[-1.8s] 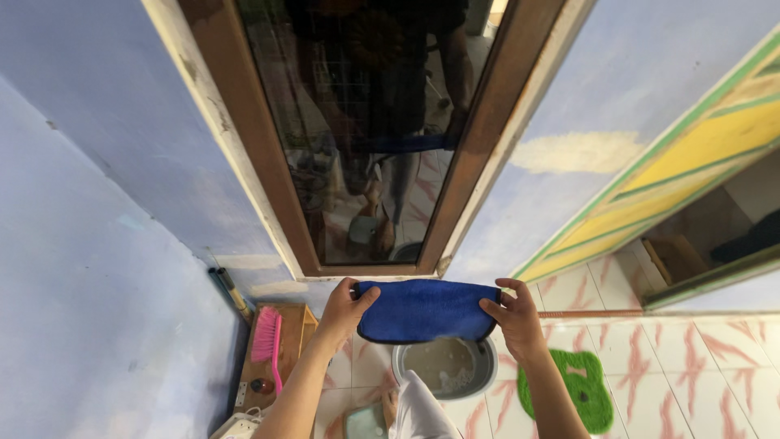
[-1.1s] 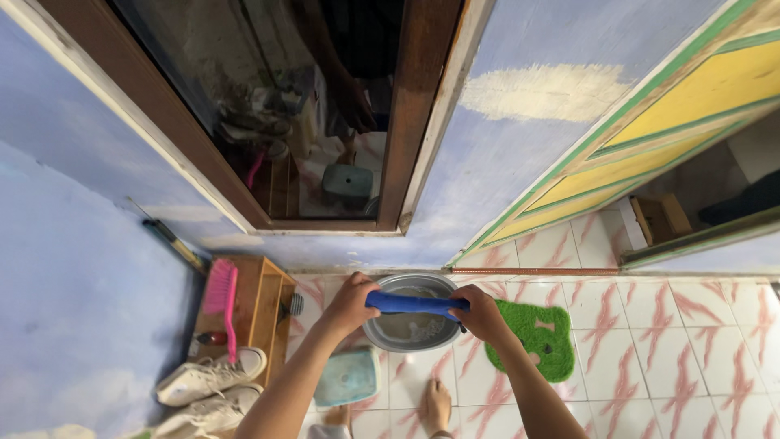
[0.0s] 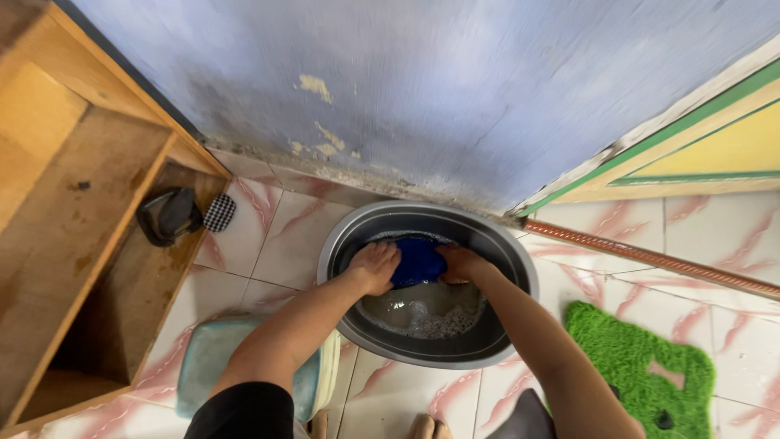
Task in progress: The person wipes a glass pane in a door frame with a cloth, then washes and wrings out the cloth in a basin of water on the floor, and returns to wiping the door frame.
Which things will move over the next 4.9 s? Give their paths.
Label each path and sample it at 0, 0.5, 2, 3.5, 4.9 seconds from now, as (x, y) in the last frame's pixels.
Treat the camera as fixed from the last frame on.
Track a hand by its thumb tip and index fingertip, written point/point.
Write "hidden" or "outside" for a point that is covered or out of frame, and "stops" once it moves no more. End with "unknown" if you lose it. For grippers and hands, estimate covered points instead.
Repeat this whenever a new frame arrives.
blue cloth with black edging: (418, 261) (408, 260) (412, 259) (405, 255) (433, 250)
left hand: (388, 285)/(395, 250) (404, 280)/(400, 246) (385, 242)/(390, 232) (383, 274)/(388, 263) (419, 264)/(420, 258)
right hand: (440, 282)/(437, 248) (414, 284)/(419, 247) (445, 243)/(443, 236) (429, 293)/(421, 273) (446, 242)/(452, 239)

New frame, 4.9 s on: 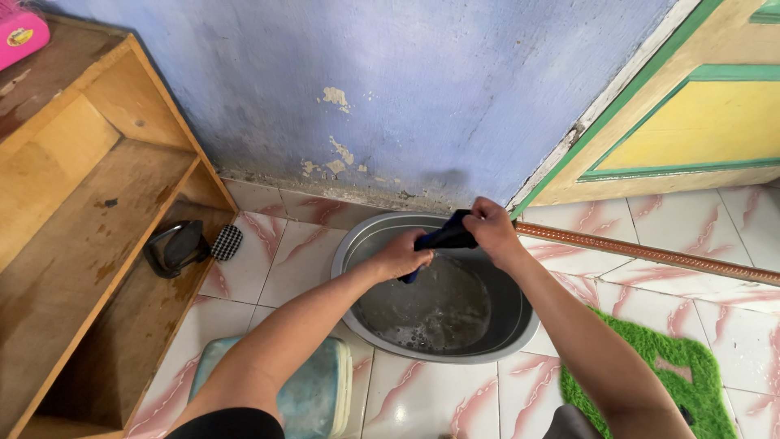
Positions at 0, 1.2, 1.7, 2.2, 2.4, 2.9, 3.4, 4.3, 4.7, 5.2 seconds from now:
blue cloth with black edging: (446, 237) (425, 272) (426, 251) (424, 274) (422, 272) (425, 257) (421, 268) stops
left hand: (432, 256)/(431, 251) (411, 272)/(416, 261) (406, 249)/(408, 235) (411, 270)/(419, 256) (409, 281)/(415, 257) (413, 265)/(424, 244) (408, 277)/(406, 275) (412, 266)/(415, 257) (418, 280)/(418, 284) (421, 286)/(420, 291)
right hand: (461, 225)/(466, 221) (423, 291)/(426, 280) (424, 266)/(431, 262) (415, 297)/(422, 284) (427, 278)/(432, 270) (418, 276)/(424, 278) (427, 273)/(432, 267) (417, 298)/(429, 290) (428, 266)/(434, 262) (428, 260)/(434, 258)

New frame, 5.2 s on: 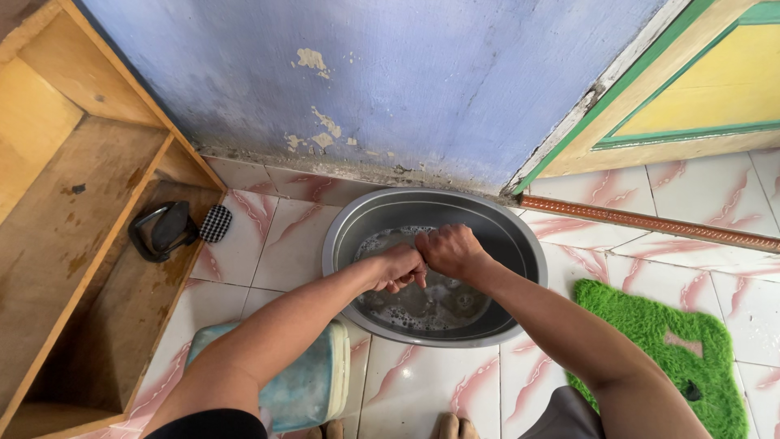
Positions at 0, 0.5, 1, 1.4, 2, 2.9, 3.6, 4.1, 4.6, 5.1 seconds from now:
blue cloth with black edging: (422, 259) (424, 259) (420, 250) (418, 256) (456, 213) hidden hidden hidden hidden hidden
left hand: (420, 276)/(419, 280) (422, 269)/(419, 271) (410, 243)/(407, 233) (423, 238)/(429, 253) (451, 205)/(448, 220) unknown
right hand: (427, 247)/(434, 245) (429, 262)/(435, 252) (428, 260)/(424, 249) (450, 225)/(446, 221) (477, 211)/(467, 215) unknown

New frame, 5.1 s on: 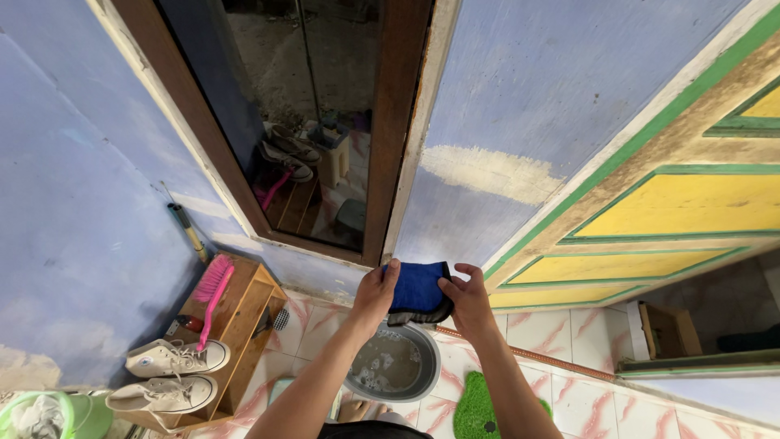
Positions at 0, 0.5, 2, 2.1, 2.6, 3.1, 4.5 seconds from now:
blue cloth with black edging: (418, 291) (411, 298) (356, 104) (355, 143) (349, 177) (348, 195) (357, 219)
left hand: (400, 267)/(392, 282) (404, 305)/(400, 290) (334, 176)/(331, 161) (330, 186)/(328, 173) (327, 224)/(328, 214) (324, 237)/(326, 222) (343, 235)/(349, 219)
right hand: (443, 280)/(452, 266) (417, 302)/(424, 294) (358, 136)/(346, 101) (355, 170)/(346, 140) (352, 199)/(347, 174) (345, 212)/(342, 198) (357, 236)/(355, 223)

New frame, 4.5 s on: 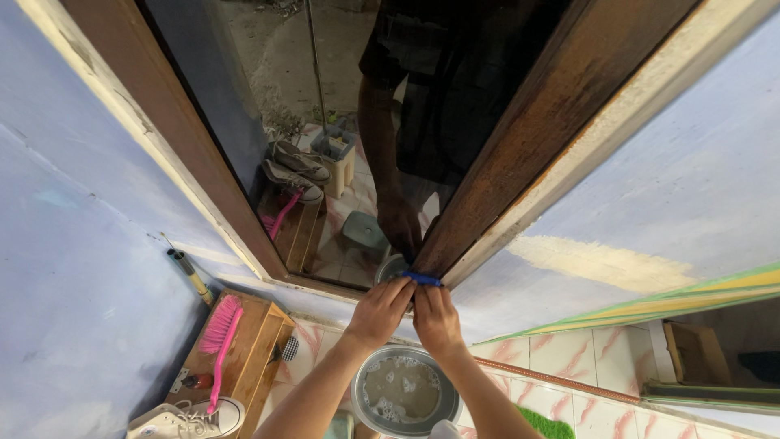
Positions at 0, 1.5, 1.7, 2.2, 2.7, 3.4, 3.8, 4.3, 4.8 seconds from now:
blue cloth with black edging: (420, 279) (426, 288) (458, 271) outside (645, 37) (449, 254) (423, 280) (407, 300) (402, 312)
left hand: (406, 301)/(412, 281) (421, 299)/(421, 279) (441, 292)/(447, 271) outside (581, 94)/(589, 58) (431, 278)/(434, 263) (410, 301)/(414, 286) (397, 320)/(398, 311) (392, 330)/(395, 321)
right hand: (420, 299)/(417, 284) (437, 296)/(433, 281) (471, 290)/(476, 269) outside (644, 102)/(634, 72) (458, 278)/(453, 266) (428, 302)/(425, 294) (410, 323)/(407, 318) (408, 331)/(404, 322)

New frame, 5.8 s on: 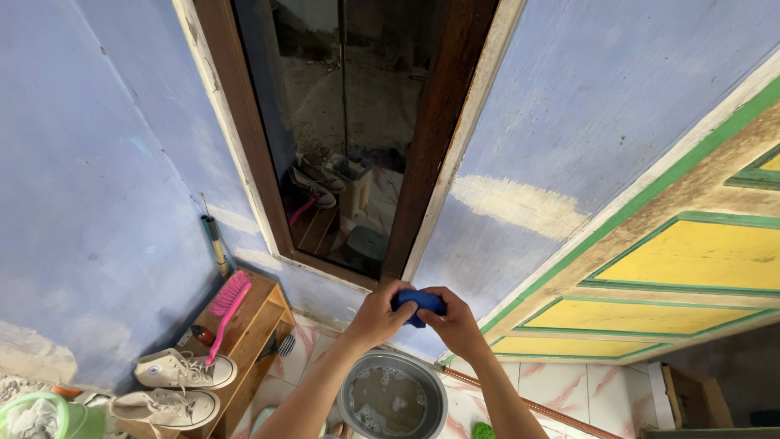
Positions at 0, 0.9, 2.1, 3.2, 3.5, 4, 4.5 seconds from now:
blue cloth with black edging: (418, 305) (428, 112) (388, 233) (368, 303) (367, 303) (361, 304) (391, 229)
left hand: (413, 305)/(409, 291) (409, 131)/(412, 109) (371, 249)/(372, 243) (356, 313)/(354, 314) (354, 320)/(355, 313) (355, 314)/(362, 291) (373, 231)/(381, 201)
right hand: (420, 313)/(425, 287) (438, 142)/(432, 117) (383, 255)/(384, 239) (367, 323)/(367, 316) (366, 325)/(364, 316) (360, 326)/(365, 296) (392, 247)/(389, 208)

